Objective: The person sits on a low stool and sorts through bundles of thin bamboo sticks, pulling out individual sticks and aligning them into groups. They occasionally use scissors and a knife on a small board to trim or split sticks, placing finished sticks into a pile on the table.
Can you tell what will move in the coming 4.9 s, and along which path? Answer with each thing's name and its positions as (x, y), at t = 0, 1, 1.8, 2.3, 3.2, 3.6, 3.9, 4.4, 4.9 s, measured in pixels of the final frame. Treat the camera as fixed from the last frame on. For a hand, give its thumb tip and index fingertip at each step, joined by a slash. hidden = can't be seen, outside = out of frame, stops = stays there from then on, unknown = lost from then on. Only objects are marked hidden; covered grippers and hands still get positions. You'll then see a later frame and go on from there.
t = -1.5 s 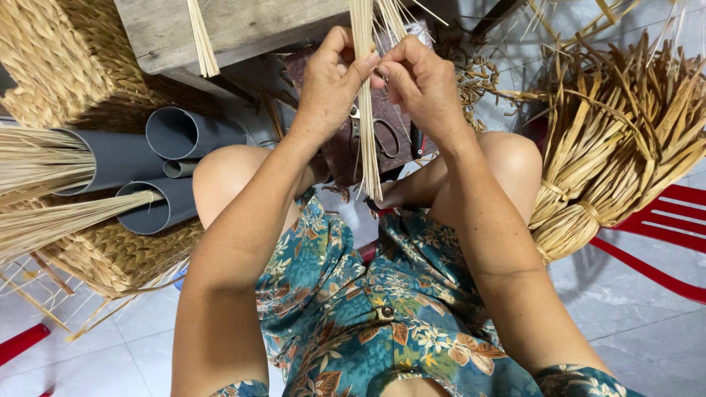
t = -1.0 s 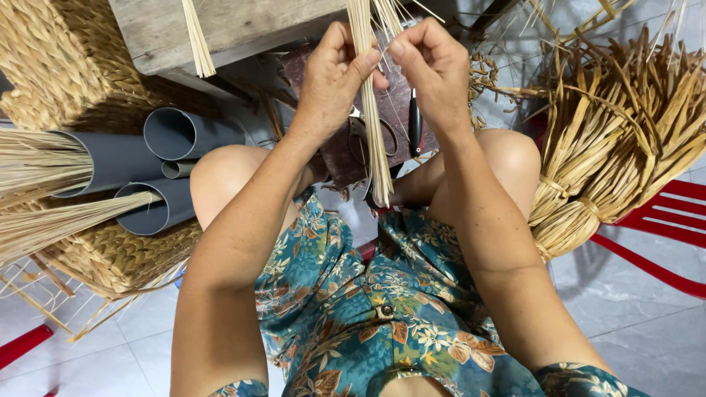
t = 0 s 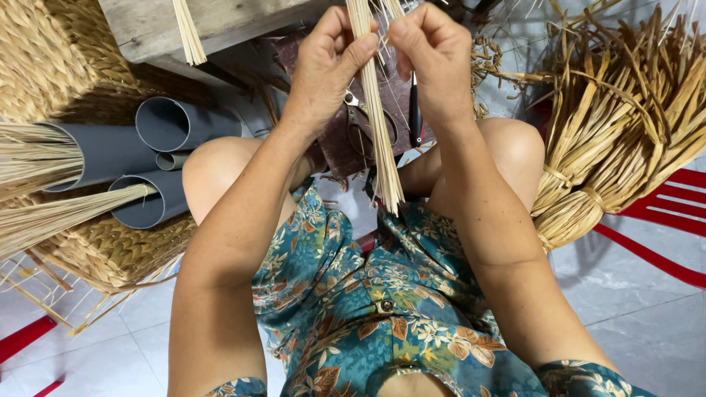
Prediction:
bundle of thin bamboo sticks: (367, 61) (374, 63) (373, 64) (364, 48) (383, 53) (383, 56) (385, 57) (389, 58) (383, 55)
left hand: (373, 40)/(370, 29) (381, 47)/(386, 11) (381, 49)/(387, 12) (377, 67)/(375, 50) (384, 88)/(382, 79) (386, 92)/(384, 84) stops
right hand: (395, 26)/(398, 46) (392, 24)/(390, 53) (394, 40)/(390, 53) (380, 56)/(377, 76) outside outside outside/(455, 7) outside/(490, 14) outside/(506, 22)

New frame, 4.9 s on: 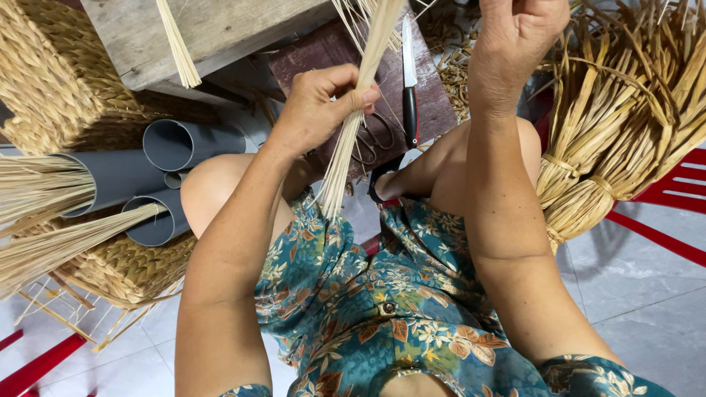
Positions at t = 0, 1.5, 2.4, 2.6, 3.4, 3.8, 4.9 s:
bundle of thin bamboo sticks: (372, 61) (343, 50) (337, 30) (363, 16) outside outside outside
left hand: (374, 96)/(375, 94) (349, 50)/(366, 58) (354, 31)/(340, 14) (335, 71)/(299, 42) (271, 35)/(267, 43) (204, 132)/(203, 113) (226, 1)/(237, 18)
right hand: outside/(492, 16) outside (334, 72)/(332, 68) (343, 47)/(339, 50) outside outside (371, 19)/(367, 36)

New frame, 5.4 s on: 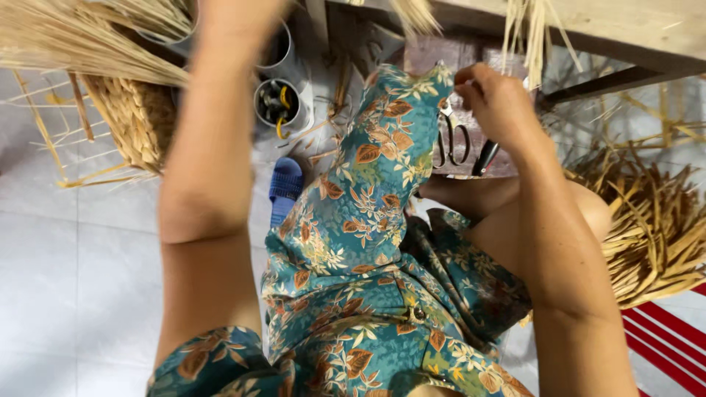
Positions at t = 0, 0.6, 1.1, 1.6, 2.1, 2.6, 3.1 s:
bundle of thin bamboo sticks: (378, 36) (256, 37) outside stops
loose bunch of bamboo sticks: (532, 26) (532, 26) (532, 26) (532, 26) (511, 7) (515, 8) (517, 19)
single thin bamboo stick: hidden hidden (251, 22) (428, 36) hidden hidden hidden
right hand: (461, 83)/(464, 77) (484, 88)/(483, 77) (563, 37)/(557, 38) (477, 39)/(533, 24) (492, 38)/outside (469, 32)/(476, 35) (447, 73)/(475, 43)

